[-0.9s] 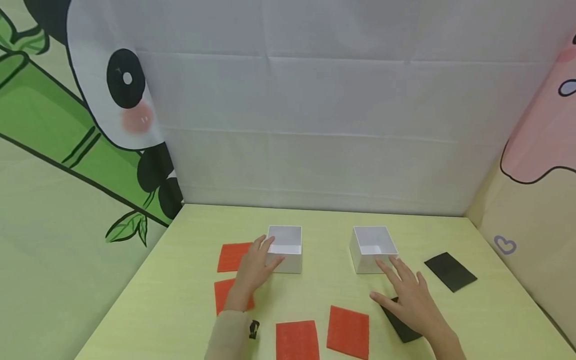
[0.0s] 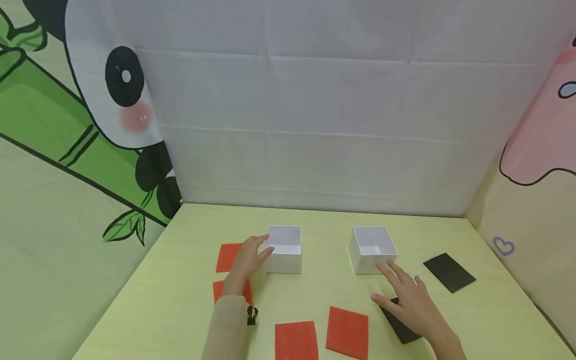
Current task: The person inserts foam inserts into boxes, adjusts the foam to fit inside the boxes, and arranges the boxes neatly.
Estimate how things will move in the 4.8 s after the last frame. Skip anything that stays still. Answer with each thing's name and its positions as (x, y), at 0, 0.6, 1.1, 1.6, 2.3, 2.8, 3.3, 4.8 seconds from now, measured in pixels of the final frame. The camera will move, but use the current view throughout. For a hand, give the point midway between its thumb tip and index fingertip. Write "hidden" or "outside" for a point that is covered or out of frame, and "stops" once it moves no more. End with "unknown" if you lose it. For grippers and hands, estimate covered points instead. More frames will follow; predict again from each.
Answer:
right hand: (366, 278) (367, 280) (377, 282) (389, 279) (408, 276) (419, 269) (428, 269) (452, 268)

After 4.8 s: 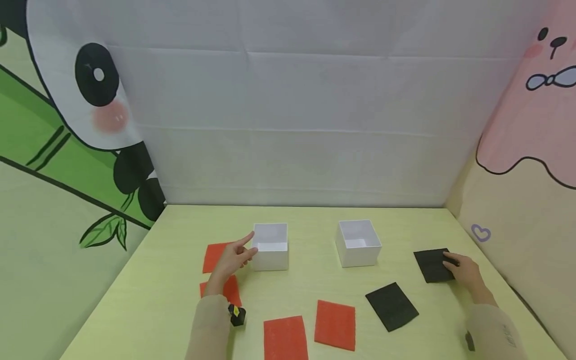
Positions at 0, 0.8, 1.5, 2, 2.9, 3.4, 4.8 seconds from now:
black foam square: (434, 265) (436, 260) (421, 247) (410, 240) (387, 244) (367, 252) (302, 234)
right hand: (434, 257) (439, 261) (427, 247) (417, 240) (396, 245) (379, 252) (312, 232)

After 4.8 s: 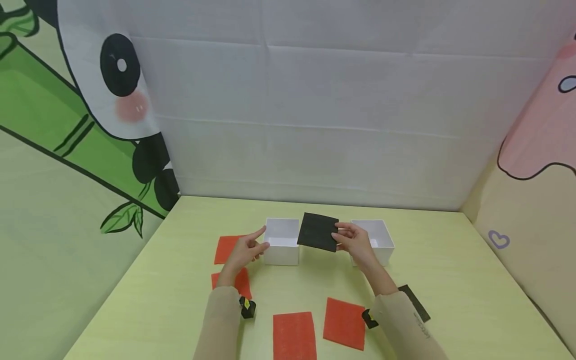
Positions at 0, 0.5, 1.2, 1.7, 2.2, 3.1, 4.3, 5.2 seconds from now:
black foam square: (318, 232) (301, 225) (287, 227) (282, 231) stops
right hand: (325, 230) (307, 223) (293, 222) (288, 224) (287, 225) (286, 229) (265, 245) (263, 248)

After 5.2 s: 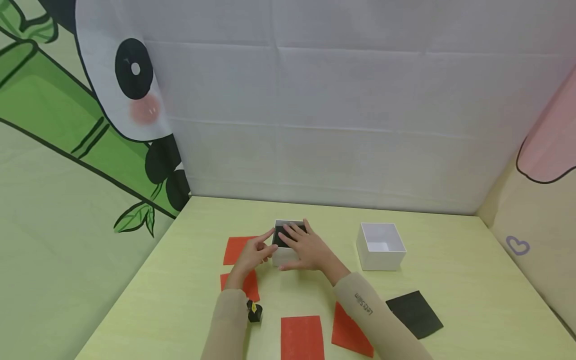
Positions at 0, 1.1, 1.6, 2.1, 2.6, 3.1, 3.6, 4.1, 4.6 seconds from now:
black foam square: (286, 233) (292, 234) (281, 245) (292, 244) (291, 245) (287, 243) (287, 243) (292, 242) (292, 242)
right hand: (271, 249) (263, 249) (265, 244) (281, 239) (283, 244) (281, 246) (280, 247) (289, 245) (303, 255)

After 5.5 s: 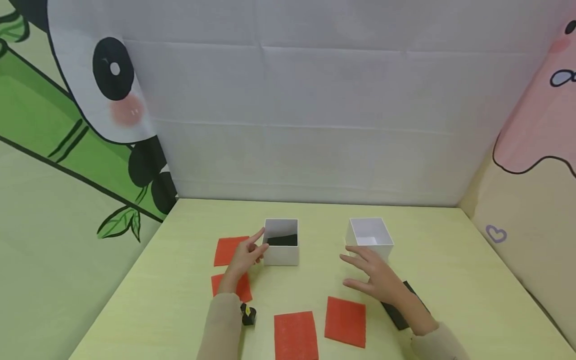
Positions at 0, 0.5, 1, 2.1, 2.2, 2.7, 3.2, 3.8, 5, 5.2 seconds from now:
black foam square: (399, 312) (399, 312) (399, 312) (403, 305) (403, 306) (401, 305) (402, 305) (402, 304) (376, 283) (365, 276)
right hand: (334, 269) (357, 279) (378, 290) (388, 304) (388, 303) (388, 302) (389, 300) (392, 297) (378, 267) (371, 262)

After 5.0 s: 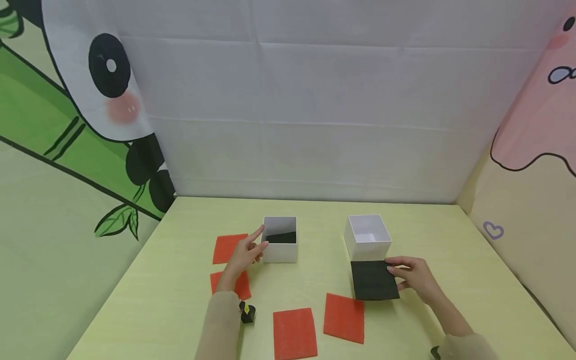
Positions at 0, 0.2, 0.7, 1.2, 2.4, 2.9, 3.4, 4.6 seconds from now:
black foam square: (374, 280) (364, 274) (340, 257) (323, 235) (281, 222) (280, 225) (280, 228) (279, 231)
right hand: (377, 264) (369, 260) (348, 247) (333, 228) (288, 212) (286, 215) (285, 220) (283, 234)

